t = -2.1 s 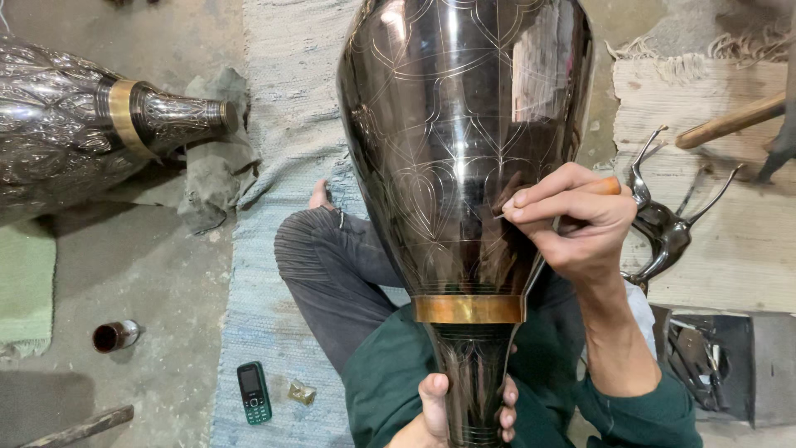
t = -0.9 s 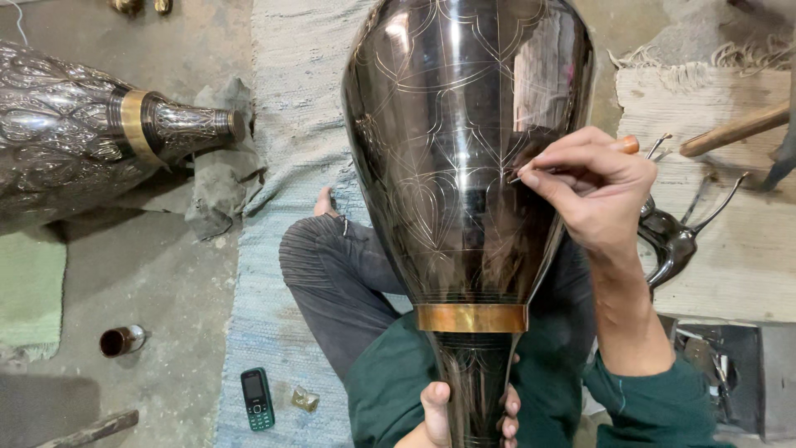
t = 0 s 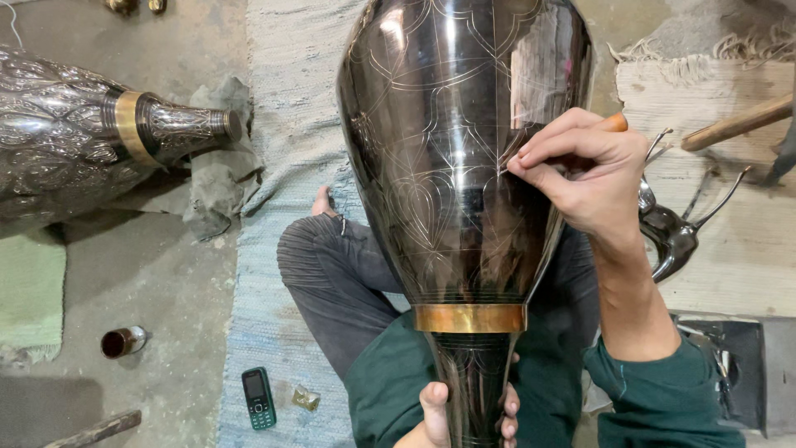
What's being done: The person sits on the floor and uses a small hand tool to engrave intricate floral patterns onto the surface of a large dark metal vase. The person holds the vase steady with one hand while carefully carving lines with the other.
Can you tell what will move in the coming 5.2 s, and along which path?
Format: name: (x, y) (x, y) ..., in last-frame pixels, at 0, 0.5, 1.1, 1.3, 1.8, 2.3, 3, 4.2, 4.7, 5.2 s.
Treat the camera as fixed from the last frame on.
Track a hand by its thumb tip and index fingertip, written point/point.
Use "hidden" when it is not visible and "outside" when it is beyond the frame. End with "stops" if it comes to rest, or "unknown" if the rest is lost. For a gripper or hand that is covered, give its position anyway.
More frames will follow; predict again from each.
engraving tool with orange handle: (566, 146) (571, 151) (577, 168) (574, 171) (578, 180) (578, 191) (573, 207) (554, 245) (558, 247) (563, 208)
left hand: (437, 381)/(512, 351) (438, 380)/(513, 352) (437, 380)/(511, 352) (438, 383)/(512, 353) (438, 381)/(510, 353) (438, 382)/(510, 354) (437, 379)/(507, 356) (437, 379)/(506, 362) (439, 376)/(506, 367) (437, 381)/(505, 361)
right hand: (514, 159)/(524, 157) (521, 161)/(530, 169) (526, 171)/(538, 176) (525, 174)/(537, 177) (528, 179)/(539, 185) (526, 185)/(540, 193) (525, 196)/(537, 204) (505, 231)/(516, 239) (508, 236)/(518, 243) (521, 200)/(525, 201)

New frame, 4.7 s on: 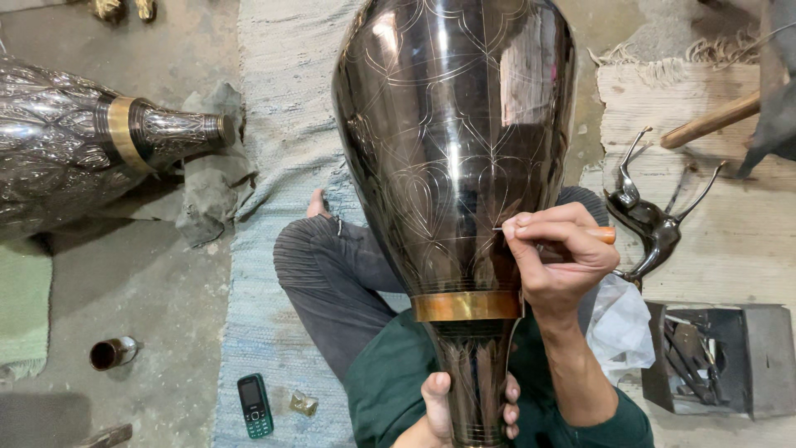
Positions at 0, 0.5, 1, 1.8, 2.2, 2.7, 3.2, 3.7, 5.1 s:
engraving tool with orange handle: (556, 231) (559, 195) (546, 181) (528, 177) (528, 181) (526, 177) (520, 175) (519, 173) (513, 165)
left hand: (443, 369)/(507, 359) (442, 375)/(506, 353) (442, 372)/(506, 353) (443, 372)/(506, 354) (446, 370)/(510, 349) (444, 369)/(506, 376) (444, 369)/(507, 352) (444, 371)/(508, 354) (442, 369)/(511, 344)
right hand: (509, 224)/(519, 230) (520, 190)/(524, 190) (506, 173)/(521, 157) (486, 168)/(492, 165) (484, 168)/(490, 166) (481, 167)/(488, 165) (474, 167)/(477, 164) (472, 166)/(476, 163) (468, 172)/(469, 171)

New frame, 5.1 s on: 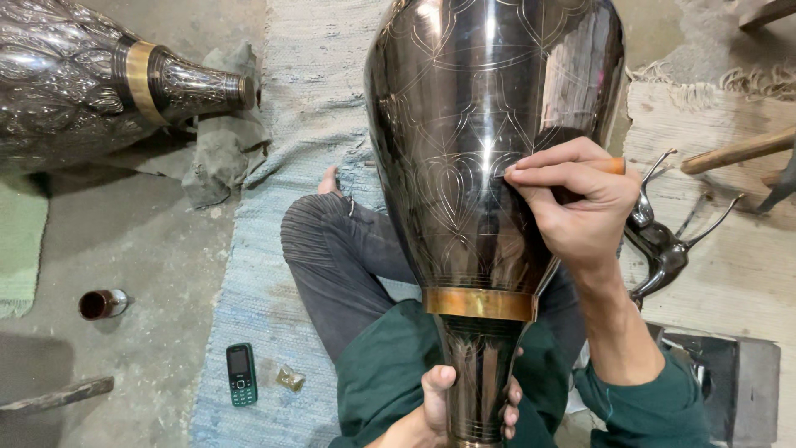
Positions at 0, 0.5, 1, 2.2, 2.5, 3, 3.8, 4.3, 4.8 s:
engraving tool with orange handle: (563, 171) (563, 168) (565, 168) (572, 174) (575, 176) (583, 181) (591, 187) (583, 118) (575, 106)
right hand: (514, 171)/(517, 171) (516, 179)/(517, 175) (520, 185)/(519, 184) (531, 187)/(530, 191) (531, 191)/(535, 195) (539, 196)/(541, 200) (547, 213)/(554, 214) (546, 144)/(548, 137) (544, 138)/(539, 131)

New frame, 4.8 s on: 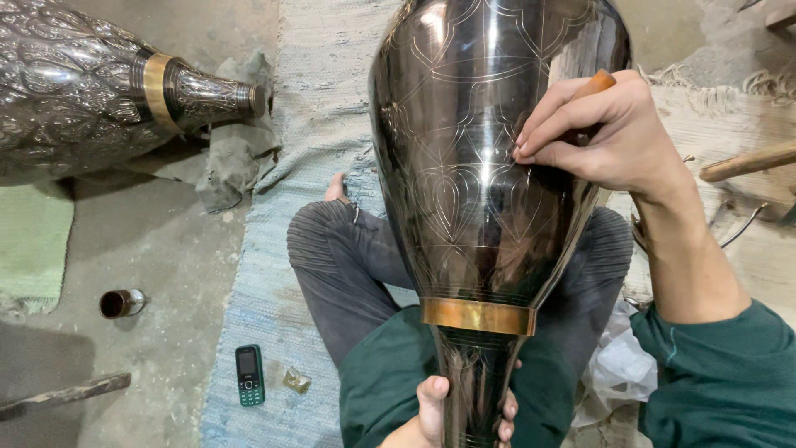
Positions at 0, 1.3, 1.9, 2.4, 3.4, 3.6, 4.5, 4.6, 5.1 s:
engraving tool with orange handle: (563, 121) (572, 119) (582, 122) (587, 127) (594, 138) (602, 136) (602, 127) stops
right hand: (532, 153)/(525, 146) (533, 153)/(532, 145) (540, 156)/(540, 148) (543, 155)/(544, 151) (546, 159)/(553, 158) (558, 155)/(569, 151) (566, 160)/(570, 151) stops

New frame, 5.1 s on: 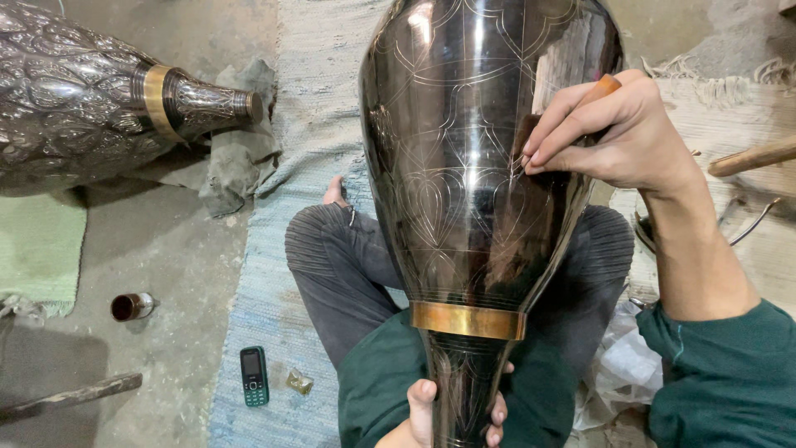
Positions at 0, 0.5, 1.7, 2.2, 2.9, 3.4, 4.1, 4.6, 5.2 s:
engraving tool with orange handle: (567, 128) (570, 127) (589, 132) (594, 139) (605, 158) (608, 169) (610, 190) (603, 208) (597, 228)
right hand: (535, 165)/(535, 155) (538, 164)/(538, 156) (543, 158)/(552, 156) (550, 159)/(558, 159) (557, 168)/(568, 173) (562, 174)/(572, 176) (563, 187)/(576, 187) (560, 196)/(571, 199) (558, 208)/(566, 213)

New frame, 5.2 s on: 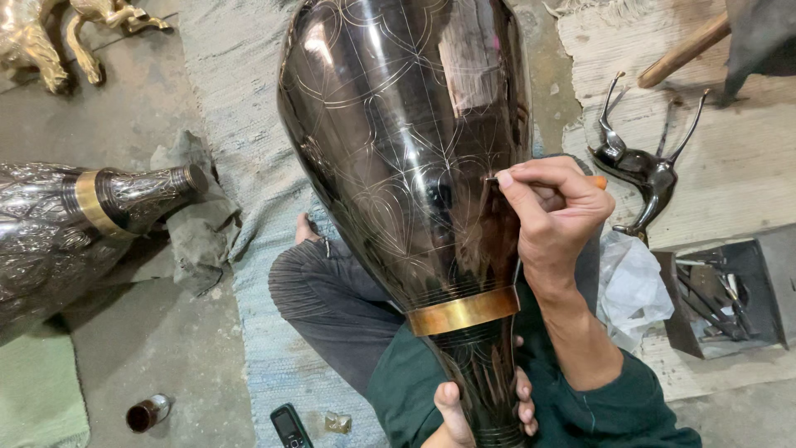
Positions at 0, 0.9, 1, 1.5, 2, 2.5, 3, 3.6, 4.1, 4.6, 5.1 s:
engraving tool with orange handle: (549, 180) (543, 197) (544, 200) (537, 205) (537, 211) (533, 214) (531, 218) (526, 226) (523, 226) (515, 136) (507, 117)
left hand: (449, 378)/(516, 336) (450, 385)/(518, 339) (452, 376)/(518, 337) (452, 382)/(518, 339) (454, 380)/(521, 338) (452, 381)/(520, 339) (451, 381)/(520, 342) (451, 384)/(520, 381) (451, 383)/(519, 345) (450, 378)/(514, 336) (444, 369)/(512, 334)
right hand: (506, 175)/(516, 177) (505, 186)/(512, 191) (501, 192)/(509, 198) (495, 198)/(503, 205) (495, 206)/(502, 209) (493, 207)/(502, 210) (487, 211)/(496, 216) (482, 219)/(491, 225) (478, 222)/(489, 225) (480, 158)/(485, 154) (469, 146)/(472, 140)

